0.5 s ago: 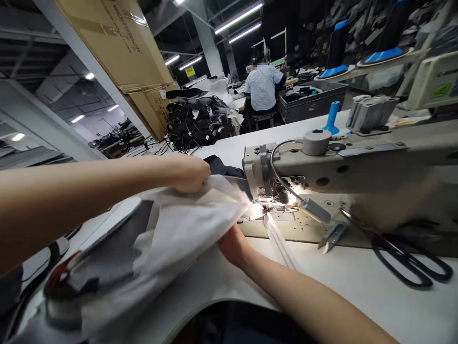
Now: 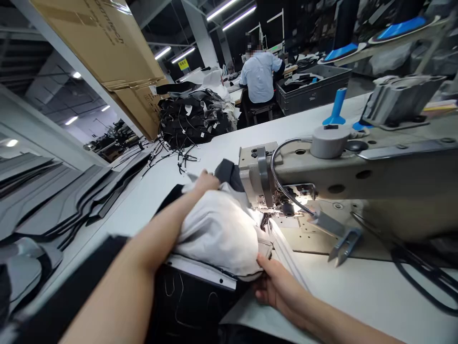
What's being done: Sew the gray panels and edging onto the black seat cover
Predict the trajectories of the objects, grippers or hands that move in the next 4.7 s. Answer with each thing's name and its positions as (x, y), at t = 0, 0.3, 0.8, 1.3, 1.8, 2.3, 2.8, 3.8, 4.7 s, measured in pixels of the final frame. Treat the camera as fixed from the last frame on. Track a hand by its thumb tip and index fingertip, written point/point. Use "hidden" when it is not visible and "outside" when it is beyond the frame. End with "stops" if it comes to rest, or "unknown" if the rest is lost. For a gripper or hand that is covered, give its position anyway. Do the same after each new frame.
black seat cover with orange stripe and white lining: (208, 248) (206, 244) (196, 251) (197, 260) (199, 258) (199, 255) (200, 255) (205, 256) (207, 254)
translucent edging strip with blue lines: (286, 253) (286, 253) (303, 287) (311, 289) (306, 288) (302, 284) stops
left hand: (215, 188)/(216, 190) (183, 201)/(174, 189) (258, 278)/(265, 236) (258, 268)/(269, 230) (260, 269)/(274, 236) (266, 264)/(273, 231) (264, 266)/(268, 233) (265, 253)/(272, 243) (267, 241)/(270, 236)
right hand: (252, 252)/(249, 264) (253, 253)/(240, 260) (292, 259)/(292, 267) (287, 237)/(276, 229) (282, 240)/(268, 223) (280, 235)/(269, 224) (280, 232)/(274, 225) (279, 230)/(274, 224) (278, 233)/(269, 224)

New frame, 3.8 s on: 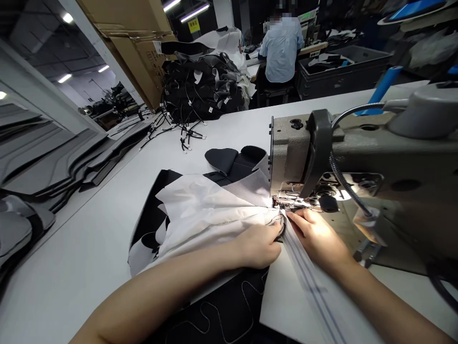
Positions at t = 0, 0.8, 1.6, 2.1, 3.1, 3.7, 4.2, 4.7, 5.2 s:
black seat cover with orange stripe and white lining: (206, 239) (207, 237) (213, 241) (214, 247) (213, 250) (209, 227) (217, 230) (225, 232) (226, 226)
translucent edging strip with blue lines: (311, 282) (309, 281) (309, 283) (284, 292) (289, 296) (299, 295) (295, 289) (298, 286) (299, 285)
left hand: (275, 245)/(282, 234) (278, 231)/(280, 226) (279, 228)/(282, 233) (285, 244)/(278, 226) (269, 238)/(261, 227) (267, 253)/(271, 232) unknown
right hand: (292, 221)/(284, 214) (290, 225)/(279, 214) (292, 221)/(284, 217) (299, 314)/(306, 330) (281, 282)/(278, 289) (303, 263)/(291, 269) (289, 228)/(278, 218) (288, 221)/(287, 220) (286, 224)/(285, 223)

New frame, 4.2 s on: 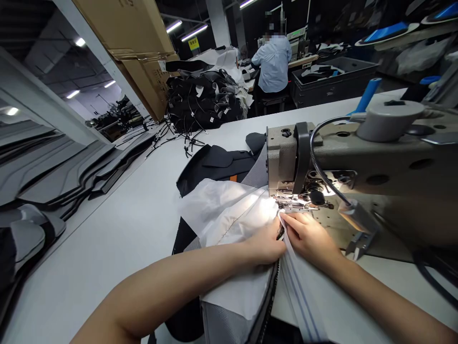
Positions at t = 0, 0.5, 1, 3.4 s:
black seat cover with orange stripe and white lining: (223, 229) (230, 231) (231, 226) (186, 248)
translucent edging strip with blue lines: (297, 282) (299, 278) (300, 276) (275, 286)

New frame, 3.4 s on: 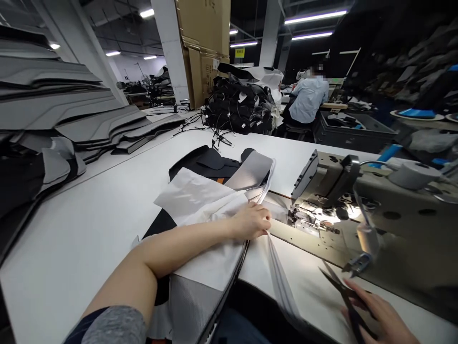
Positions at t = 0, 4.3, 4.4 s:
left hand: (265, 231)/(264, 231) (240, 243)/(244, 218) (243, 248)/(246, 222)

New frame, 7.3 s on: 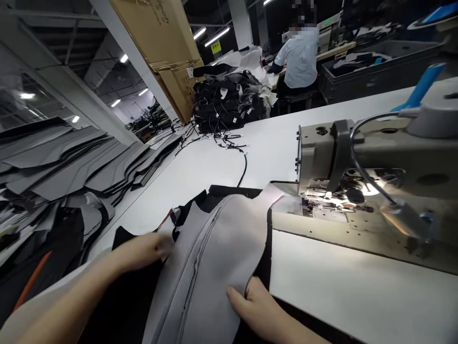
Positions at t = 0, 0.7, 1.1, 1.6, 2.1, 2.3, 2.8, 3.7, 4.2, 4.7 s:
black seat cover with orange stripe and white lining: (193, 248) (210, 233) (228, 223) (229, 223) (233, 224) (235, 226) (237, 226) (237, 228) (242, 217) (239, 218)
gray fabric panel: (218, 263) (240, 255) (253, 257) (256, 264) (264, 272) (266, 273) (271, 274) (275, 276) (279, 260) (275, 260)
left hand: (176, 245)/(179, 237) (265, 206)/(267, 194) (282, 216)/(285, 206) (299, 227)/(293, 210) (309, 226)/(307, 209) (310, 226)/(307, 207) (311, 225)/(310, 208) (309, 220)/(306, 222) (305, 221)/(310, 209) (305, 217)/(310, 211)
right hand: (225, 287)/(212, 281) (260, 267)/(248, 263) (280, 269)/(269, 258) (284, 295)/(270, 289) (292, 303)/(279, 301) (292, 302)/(278, 299) (303, 298)/(289, 297) (309, 297)/(292, 291) (321, 241)/(321, 249) (319, 214)/(316, 219)

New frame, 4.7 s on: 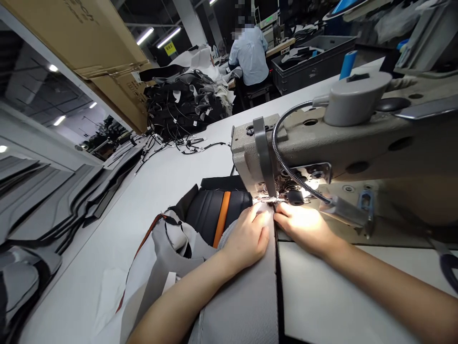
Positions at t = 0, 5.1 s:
gray fabric panel: (242, 287) (240, 266)
left hand: (265, 226)/(271, 217) outside
right hand: (280, 218)/(279, 223) (269, 289)/(265, 244)

